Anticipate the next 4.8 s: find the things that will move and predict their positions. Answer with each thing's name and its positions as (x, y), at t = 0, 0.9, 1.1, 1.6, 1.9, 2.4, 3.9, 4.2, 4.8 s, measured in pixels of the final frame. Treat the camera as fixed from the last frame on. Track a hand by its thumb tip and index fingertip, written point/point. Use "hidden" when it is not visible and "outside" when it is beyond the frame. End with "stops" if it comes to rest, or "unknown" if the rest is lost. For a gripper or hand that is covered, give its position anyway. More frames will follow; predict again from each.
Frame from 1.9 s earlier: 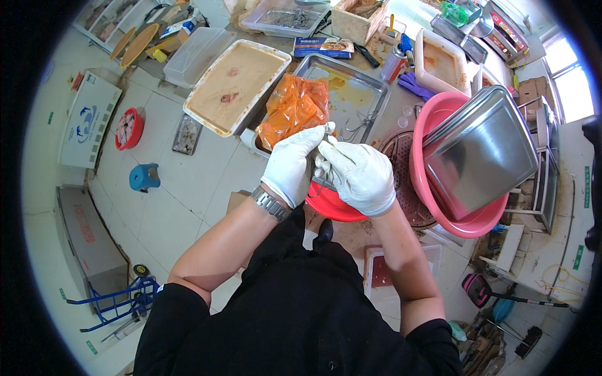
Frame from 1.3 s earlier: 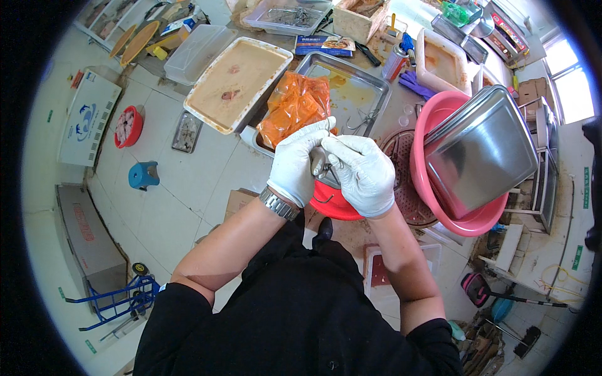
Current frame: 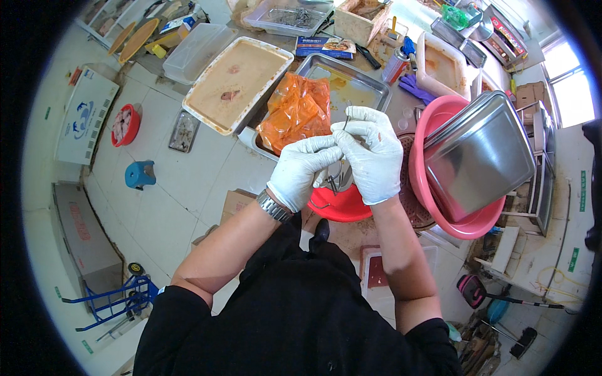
metal double meat hook: (337, 164) (339, 169) (339, 174) (338, 155) (342, 152) (339, 167) (330, 163) (328, 157) (327, 198)
left hand: (335, 147)/(342, 141) (342, 153)/(346, 159) (347, 160)/(350, 172) (345, 162)/(345, 165) (332, 159)/(336, 149) (328, 173)/(327, 171) (315, 169)/(324, 160) (333, 162)/(334, 156) (337, 169)/(346, 189)
right hand: (339, 135)/(341, 129) (342, 147)/(347, 127) (350, 159)/(351, 130) (351, 157)/(356, 153) (348, 149)/(354, 152) (353, 171)/(351, 145) (341, 166)/(340, 161) (350, 159)/(343, 141) (359, 161)/(349, 149)

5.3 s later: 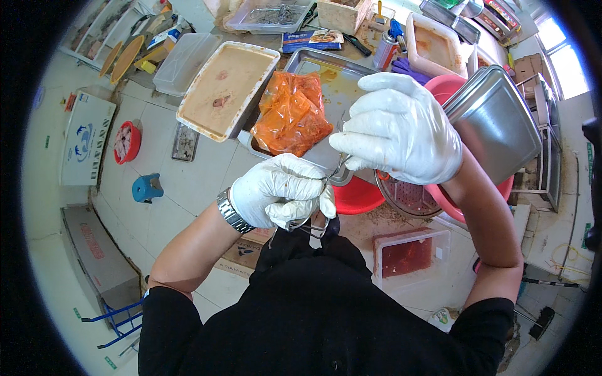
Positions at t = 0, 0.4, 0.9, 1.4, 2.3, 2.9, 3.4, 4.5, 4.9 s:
metal double meat hook: (322, 190) (315, 174) (314, 160) (330, 172) (344, 159) (340, 155) (333, 151) (352, 143) (349, 142)
left hand: (313, 179)/(328, 194) (318, 174)/(327, 182) (315, 143)/(321, 156) (316, 142)/(336, 172) (326, 134)/(336, 146) (331, 139)/(335, 145) (327, 143)/(341, 137) (338, 125)/(351, 123) (336, 130)/(345, 129)
right hand: (355, 161)/(338, 139) (355, 147)/(349, 138) (352, 141)/(347, 130) (353, 147)/(349, 128) (335, 135)/(334, 112) (329, 145)/(329, 122) (331, 156)/(328, 126) (344, 146)/(346, 109) (344, 144)/(341, 111)

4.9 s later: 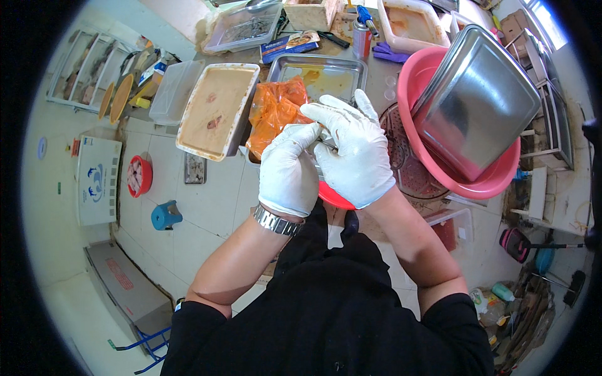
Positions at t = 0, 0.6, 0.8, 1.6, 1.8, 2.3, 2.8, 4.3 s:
metal double meat hook: (325, 138) (312, 134) (314, 132) (300, 109) (297, 104) (315, 149) (302, 190) hidden
orange plastic bag of marinated meat: (277, 111) (277, 111) (277, 111) (277, 111) (277, 111) (277, 111) (277, 111) (263, 115)
left hand: (309, 129)/(316, 126) (292, 126)/(298, 119) (292, 124)/(299, 117) (274, 85)/(287, 82) (272, 74)/(283, 67) (307, 134)/(309, 128) (302, 200)/(299, 193) (289, 156)/(280, 146)
right hand: (322, 141)/(309, 110) (309, 137)/(301, 108) (309, 137)/(300, 110) (336, 121)/(335, 97) (332, 123)/(331, 101) (306, 157)/(310, 148) (294, 199)/(289, 185) (310, 128)/(316, 126)

